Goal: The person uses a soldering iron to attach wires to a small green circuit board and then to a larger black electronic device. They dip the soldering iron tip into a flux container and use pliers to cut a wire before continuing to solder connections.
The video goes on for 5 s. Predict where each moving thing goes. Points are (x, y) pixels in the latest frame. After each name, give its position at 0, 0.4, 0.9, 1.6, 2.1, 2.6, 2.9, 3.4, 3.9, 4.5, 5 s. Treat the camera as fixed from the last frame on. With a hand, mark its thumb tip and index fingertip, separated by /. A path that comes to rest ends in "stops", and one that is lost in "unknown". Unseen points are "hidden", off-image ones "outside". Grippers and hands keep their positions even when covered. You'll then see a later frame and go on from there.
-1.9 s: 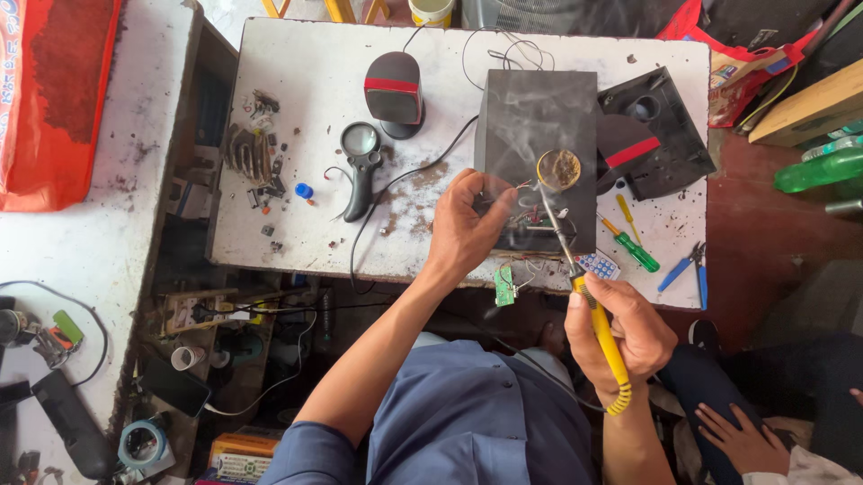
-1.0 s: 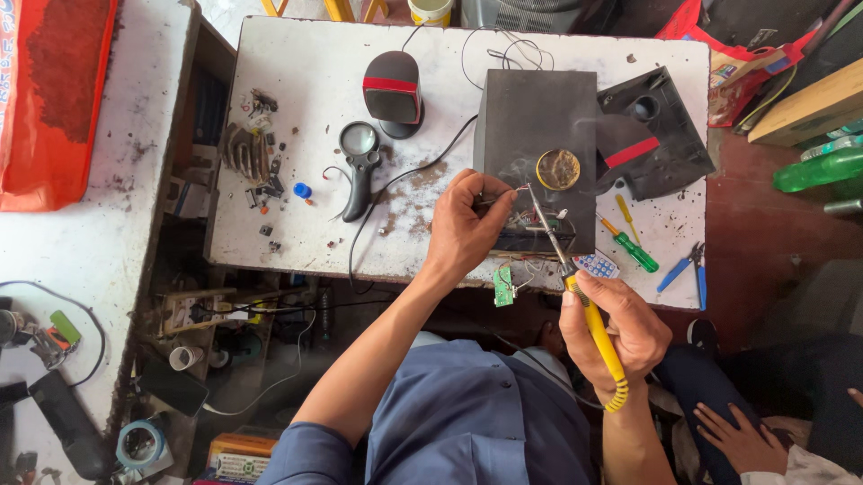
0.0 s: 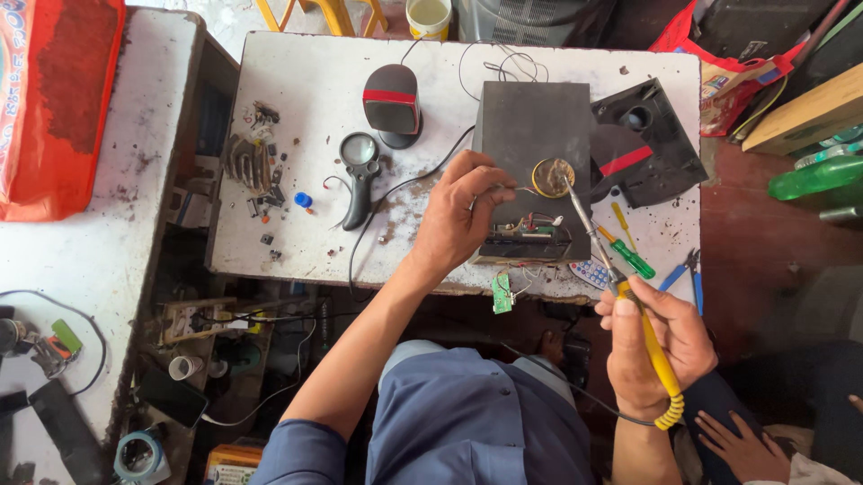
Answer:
yellow soldering iron: (626, 292) (626, 299) (594, 296) (594, 295) (682, 258) (603, 202) (594, 205) (676, 222) (658, 275) (620, 281) (621, 280)
thin white wire: (494, 193) (502, 182) (518, 209) (520, 211) (555, 215) (543, 223) (546, 219) (563, 183) (570, 182) stops
left hand: (499, 192)/(507, 183) (503, 174)/(508, 169) (516, 191)/(521, 189) (517, 191)/(521, 193) (539, 188)/(546, 193) (542, 208)/(547, 215) (536, 208)/(549, 211) (556, 182)/(549, 178) stops
right hand: (626, 305)/(635, 283) (631, 310)/(638, 291) (595, 306)/(607, 286) (593, 304)/(605, 287) (649, 268)/(651, 255) (568, 212)/(578, 202) (576, 213)/(575, 215) (658, 227)/(645, 223) (656, 288)/(671, 273) (614, 275)/(619, 267) (619, 271)/(621, 262)

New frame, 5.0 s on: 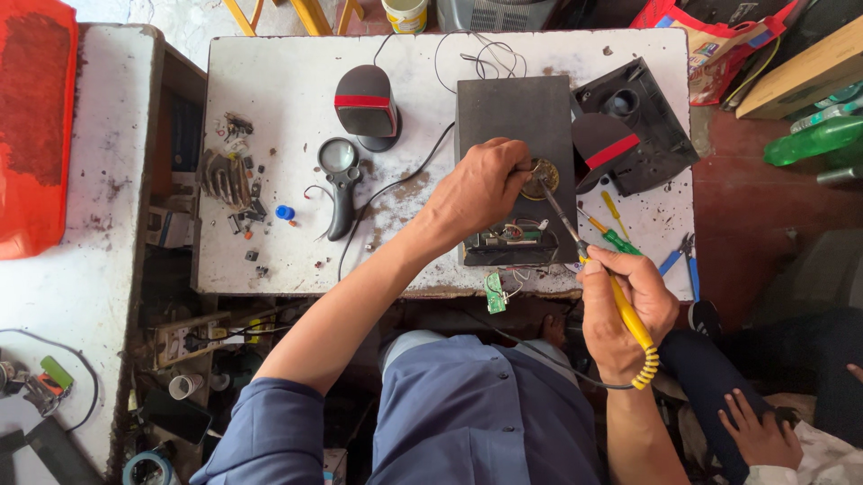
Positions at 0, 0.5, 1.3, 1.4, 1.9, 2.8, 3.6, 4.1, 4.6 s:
yellow soldering iron: (596, 271) (614, 257) (443, 293) (431, 323) (442, 370) (529, 450) (510, 445) (515, 448) (521, 445)
thin white wire: (522, 175) (509, 167) (383, 300) (383, 300) (383, 300) hidden hidden hidden hidden
wooden tool drawer: hidden hidden hidden hidden (369, 310) (394, 251) (394, 286) (385, 303) (385, 303)
left hand: (525, 171)/(520, 167) (515, 164)/(510, 156) (389, 243)/(390, 231) (367, 277)/(367, 271) (363, 341)/(360, 334) (393, 243)/(399, 242) (393, 316)/(395, 311) (349, 319)/(342, 307) (353, 310)/(352, 303)
right hand: (593, 261)/(595, 252) (619, 253)/(620, 243) (441, 337)/(437, 323) (433, 342)/(428, 329) (446, 380)/(439, 361) (539, 471)/(542, 454) (517, 463)/(522, 445) (520, 461)/(525, 445) (526, 460)/(531, 443)

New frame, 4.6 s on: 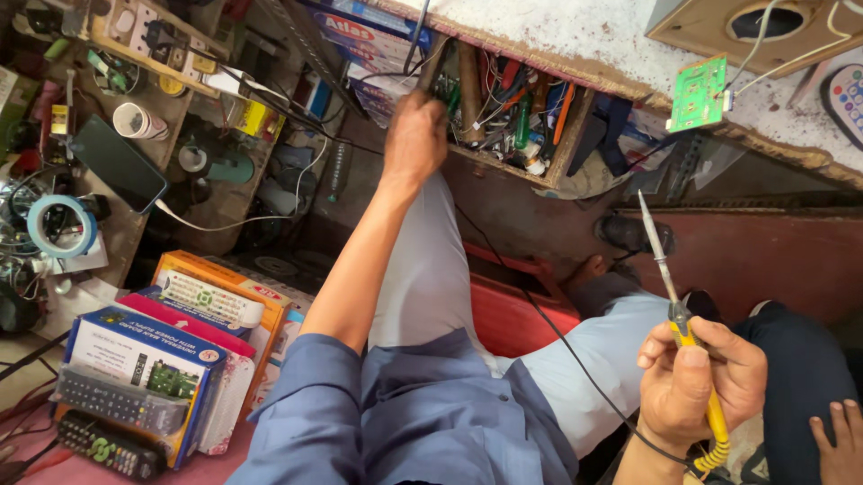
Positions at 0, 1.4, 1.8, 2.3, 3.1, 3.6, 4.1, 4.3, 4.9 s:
yellow soldering iron: (684, 333) (677, 332) (674, 331) (648, 299) (617, 277) (599, 271) (584, 270) stops
narrow green circuit board: hidden hidden hidden (479, 125) (513, 171) (515, 177) (519, 181) stops
left hand: (439, 123)/(443, 112) (446, 126)/(457, 116) (466, 113)/(467, 105) (468, 106)/(484, 109) (502, 151)/(517, 150) (506, 157)/(518, 154) (507, 162)/(518, 155) stops
right hand: (693, 351)/(699, 334) (688, 351)/(692, 331) (686, 349)/(688, 335) (668, 314)/(663, 295) (641, 283)/(629, 270) (615, 279)/(613, 263) (595, 277)/(595, 261) (595, 279)/(596, 263) (599, 282)/(599, 265)

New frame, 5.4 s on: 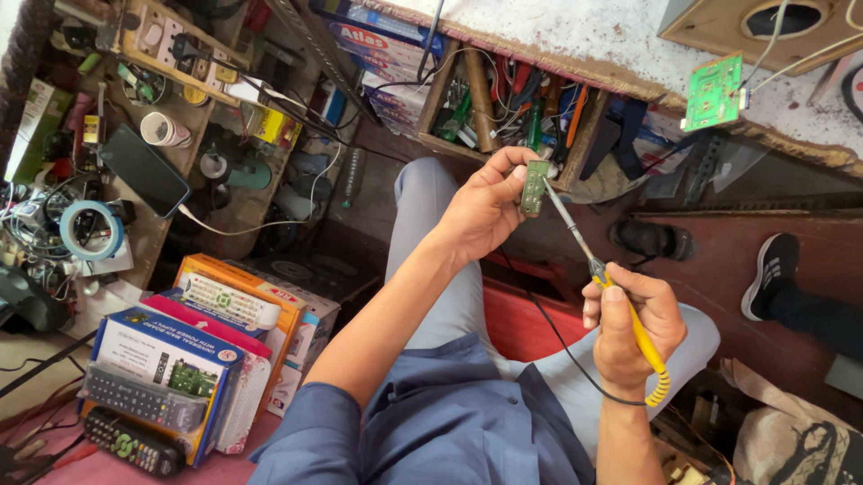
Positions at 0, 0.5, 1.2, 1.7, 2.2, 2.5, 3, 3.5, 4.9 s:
yellow soldering iron: (603, 280) (605, 281) (655, 282) (680, 281) (619, 240) (612, 247) (659, 279) (656, 286) (614, 283)
narrow green circuit board: (534, 187) (537, 188) (525, 170) (477, 127) (486, 158) (473, 170) (515, 178) (533, 183) (535, 184)
left hand: (526, 168)/(534, 159) (529, 169)/(537, 160) (515, 154)/(524, 148) (473, 125)/(477, 110) (476, 149)/(483, 140) (467, 161)/(474, 152) (506, 167)/(515, 158) (522, 173)/(533, 164) (526, 174)/(537, 165)
right hand: (615, 288)/(616, 272) (618, 290)/(618, 274) (684, 287)/(659, 273) (704, 281)/(691, 290) (636, 235)/(621, 227) (626, 245)/(620, 238) (681, 276)/(664, 268) (677, 283)/(658, 283) (637, 283)/(621, 274)

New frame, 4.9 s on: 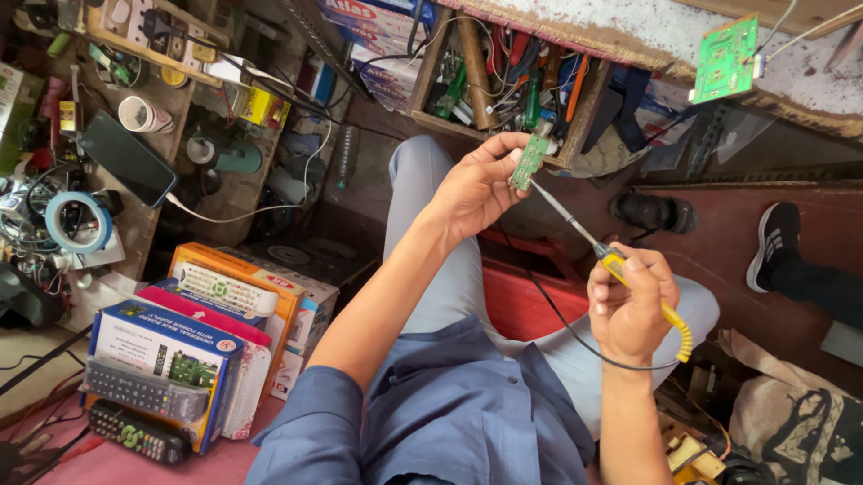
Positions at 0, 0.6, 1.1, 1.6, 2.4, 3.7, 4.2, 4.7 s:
yellow soldering iron: (612, 261) (618, 261) (615, 265) (609, 265) (610, 265) (631, 272) stops
narrow green circuit board: (529, 162) (534, 167) (530, 158) (532, 157) (537, 156) (537, 151) (550, 168) (557, 182)
left hand: (519, 151)/(530, 141) (525, 153)/(541, 147) (520, 151)/(527, 137) (523, 147)/(529, 136) (525, 146)/(532, 138) (524, 157)/(528, 121) (538, 188)/(538, 159) (541, 189)/(548, 160)
right hand: (636, 261)/(619, 252) (643, 265)/(631, 253) (639, 265)/(624, 255) (632, 269)/(619, 257) (631, 270)/(620, 258) (655, 278)/(645, 262) stops

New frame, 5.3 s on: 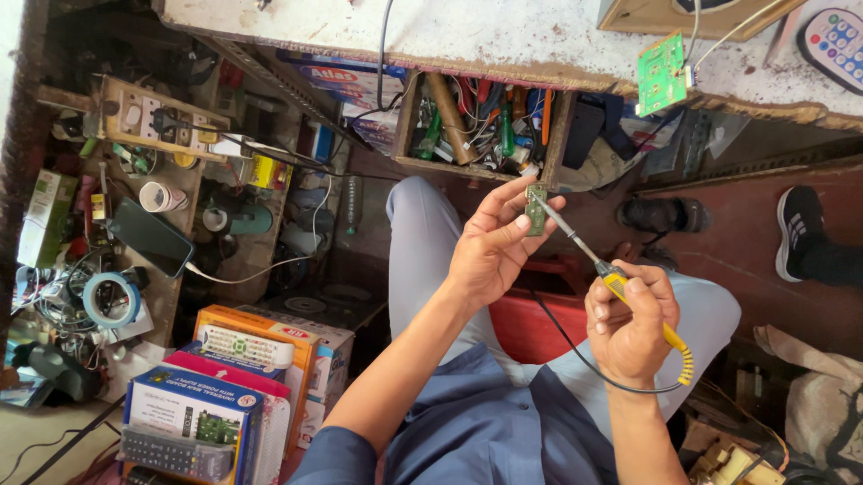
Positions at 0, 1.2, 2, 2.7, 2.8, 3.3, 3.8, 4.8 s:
yellow soldering iron: (614, 280) (615, 284) (608, 292) (656, 281) (663, 278) (677, 269) (725, 269) (836, 264)
narrow green circuit board: (535, 210) (536, 208) (529, 211) (506, 185) (503, 170) (492, 150) hidden hidden
left hand: (528, 218)/(531, 176) (529, 219)/(533, 181) (524, 220)/(530, 181) (500, 189)/(501, 168) (498, 173)/(501, 159) (503, 149)/(494, 122) (506, 177)/(491, 148) outside
right hand: (637, 281)/(623, 270) (635, 290)/(628, 273) (612, 300)/(616, 284) (685, 292)/(668, 277) (688, 276)/(667, 273) (702, 268)/(684, 274) (753, 270)/(729, 271) outside/(835, 276)

